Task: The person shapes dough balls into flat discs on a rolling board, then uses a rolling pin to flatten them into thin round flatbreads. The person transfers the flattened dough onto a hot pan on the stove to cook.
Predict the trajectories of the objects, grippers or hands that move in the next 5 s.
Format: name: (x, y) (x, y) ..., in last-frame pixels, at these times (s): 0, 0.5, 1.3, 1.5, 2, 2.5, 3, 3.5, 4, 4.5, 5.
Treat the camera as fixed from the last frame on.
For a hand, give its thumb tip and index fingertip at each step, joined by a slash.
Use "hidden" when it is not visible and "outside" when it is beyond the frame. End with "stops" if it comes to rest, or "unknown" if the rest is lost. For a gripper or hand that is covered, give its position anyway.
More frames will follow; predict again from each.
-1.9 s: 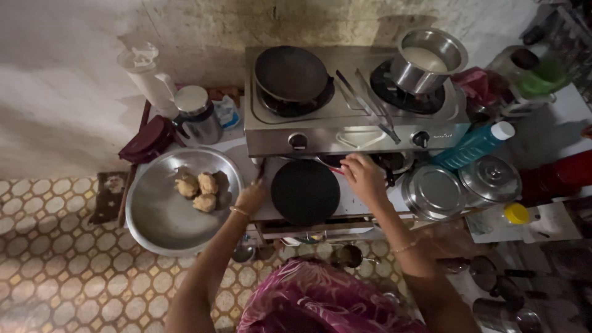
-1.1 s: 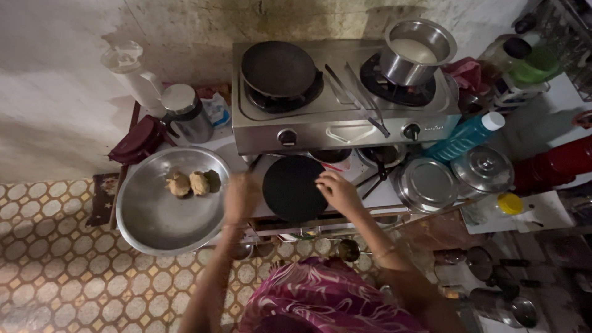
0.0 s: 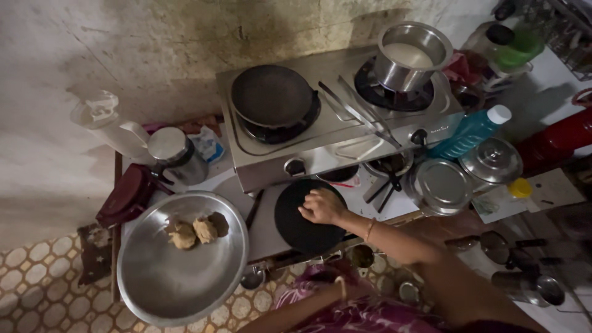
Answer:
left hand: (384, 306)/(386, 301) (376, 312)/(378, 306) (413, 312)/(414, 306) (419, 309)/(420, 302) (269, 228)/(270, 214) (276, 240)/(276, 222) (276, 242)/(276, 215) (265, 215)/(258, 205) (259, 211)/(256, 205) (280, 202)/(269, 198) (275, 200)/(272, 198)
right hand: (300, 210)/(313, 212) (310, 198)/(312, 186) (305, 212)/(309, 205) (306, 211)/(309, 206) (306, 210)/(307, 205) (305, 209)/(306, 205) (305, 209)/(307, 206) (306, 209)/(308, 206) (306, 211)/(307, 208) (306, 224)/(304, 217) (294, 213)/(305, 215)

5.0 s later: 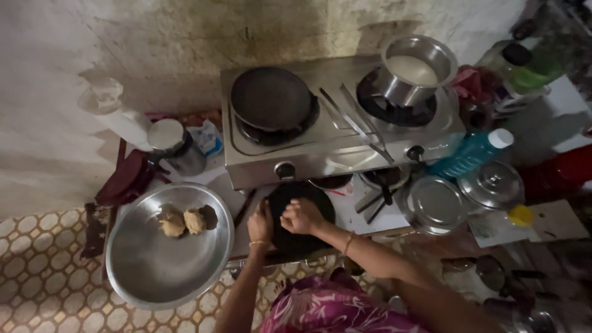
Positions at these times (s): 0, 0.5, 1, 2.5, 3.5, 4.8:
dough ball: hidden (301, 215) hidden (290, 209) (302, 223) (291, 231)
thin wooden rolling pin: (244, 208) (244, 208) (244, 208) (240, 231) (250, 277) (228, 286)
round black rolling board: (299, 216) (299, 218) (299, 216) (302, 216) (300, 222) (300, 230)
left hand: (267, 203)/(265, 200) (269, 200)/(268, 197) (266, 203)/(264, 198) (242, 233)/(240, 233) (241, 274)/(233, 266) (245, 266)/(242, 256)
right hand: (282, 218)/(293, 222) (295, 200)/(299, 192) (285, 226)/(298, 228) (284, 205)/(295, 218) (328, 214)/(335, 206) (286, 230)/(295, 232)

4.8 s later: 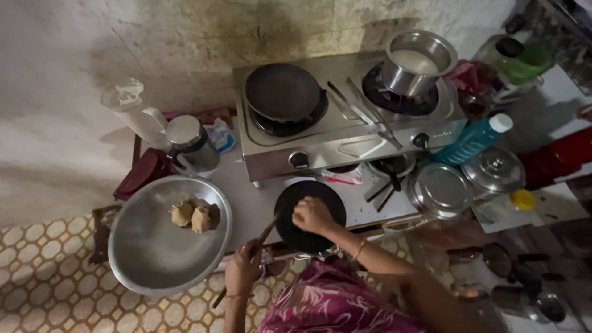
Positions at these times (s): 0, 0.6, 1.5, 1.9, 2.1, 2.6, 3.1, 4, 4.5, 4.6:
dough ball: (301, 217) (302, 209) (310, 217) (311, 217) (310, 216) (305, 214) (311, 209) stops
thin wooden rolling pin: (248, 259) (243, 247) (235, 132) (241, 129) (242, 130) (246, 130) (254, 221) (303, 211) (306, 211) (308, 217)
left hand: (258, 251)/(255, 241) (256, 240)/(251, 230) (242, 144)/(231, 134) (246, 145)/(234, 131) (246, 139)/(240, 135) (251, 144)/(241, 135) (277, 209)/(268, 208) (255, 203)/(251, 208) (286, 204)/(281, 194) (290, 208)/(279, 194)
right hand: (295, 216)/(304, 218) (294, 214)/(297, 209) (302, 218)/(311, 221) (302, 217)/(311, 219) (302, 216)/(312, 219) (298, 212)/(307, 216) (327, 201)/(327, 190) (342, 192)/(346, 191) (336, 195)/(341, 180) (336, 201)/(343, 187)

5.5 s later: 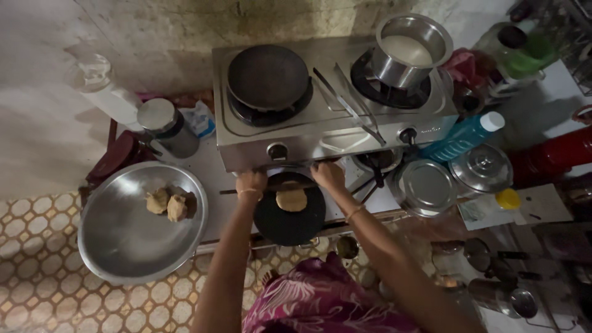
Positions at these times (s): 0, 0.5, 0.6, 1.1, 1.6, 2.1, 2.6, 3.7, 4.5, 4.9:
thin wooden rolling pin: (285, 187) (288, 206) (291, 210) (292, 213) (306, 234) (291, 218) (288, 202) (284, 202) (284, 214) (280, 199)
left hand: (262, 174)/(259, 178) (274, 203)/(260, 187) (278, 211)/(264, 193) (289, 206)/(284, 186) (280, 205)/(272, 203) (266, 208)/(252, 191) (255, 192)/(257, 186) (259, 186)/(249, 182) (265, 206)/(245, 188) (260, 185)/(250, 179)
right hand: (312, 165)/(319, 172) (319, 190)/(323, 182) (322, 198)/(325, 187) (325, 212)/(338, 224) (327, 206)/(337, 214) (328, 200)/(334, 203) (315, 180)/(320, 184) (306, 173)/(314, 173) (314, 190)/(318, 187) (310, 174)/(315, 174)

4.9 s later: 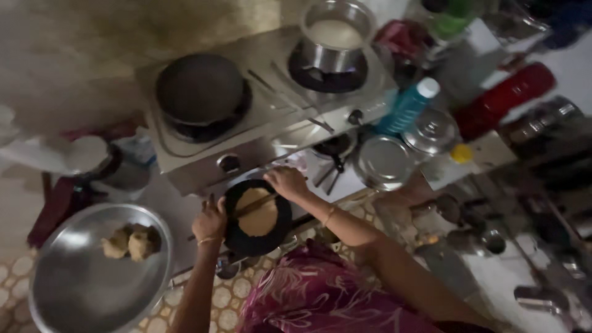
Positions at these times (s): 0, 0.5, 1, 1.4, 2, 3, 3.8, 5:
thin wooden rolling pin: (251, 207) (250, 202) (250, 202) (250, 202) (250, 202) (250, 202) (257, 204) (269, 213)
steel container lid with knob: (430, 130) (430, 130) (436, 129) (438, 133) (481, 115) (437, 127) stops
left hand: (222, 200)/(211, 196) (351, 162)/(352, 153) (423, 137)/(436, 149) (415, 134)/(429, 152) (424, 146)/(428, 160) (369, 158)/(388, 170) (226, 213)/(211, 208) (245, 223)/(222, 211)
right hand: (269, 177)/(274, 175) (427, 142)/(448, 135) (428, 120)/(448, 103) (439, 119)/(455, 110) (503, 90)/(491, 95) (432, 117)/(456, 98) (279, 191)/(282, 178) (284, 185)/(282, 172)

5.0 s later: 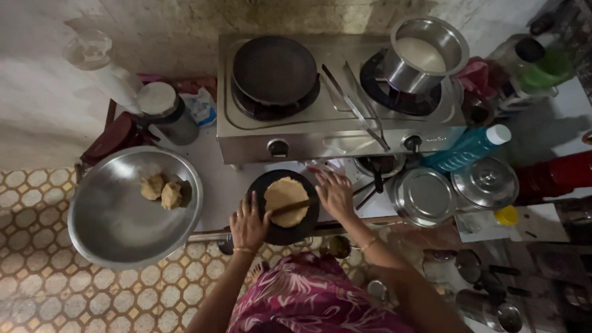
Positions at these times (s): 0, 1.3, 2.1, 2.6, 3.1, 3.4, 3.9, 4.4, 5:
thin wooden rolling pin: (290, 207) (297, 225) (282, 188) (287, 216) (283, 199) (288, 200) (294, 221) (311, 228) (283, 220)
left hand: (269, 210)/(252, 191) (264, 212)/(255, 211) (246, 173)/(241, 170) (260, 215)/(241, 194) (258, 178)/(245, 169) (263, 188)/(249, 173) (285, 221)/(268, 196) (291, 190)/(292, 185) (253, 208)/(243, 204)
right hand: (318, 186)/(319, 173) (327, 223)/(334, 213) (311, 164)/(317, 164) (318, 200)/(323, 185) (317, 175)/(322, 177) (321, 172)/(326, 177) (332, 217)/(344, 229) (341, 219)/(352, 233) (321, 201)/(332, 209)

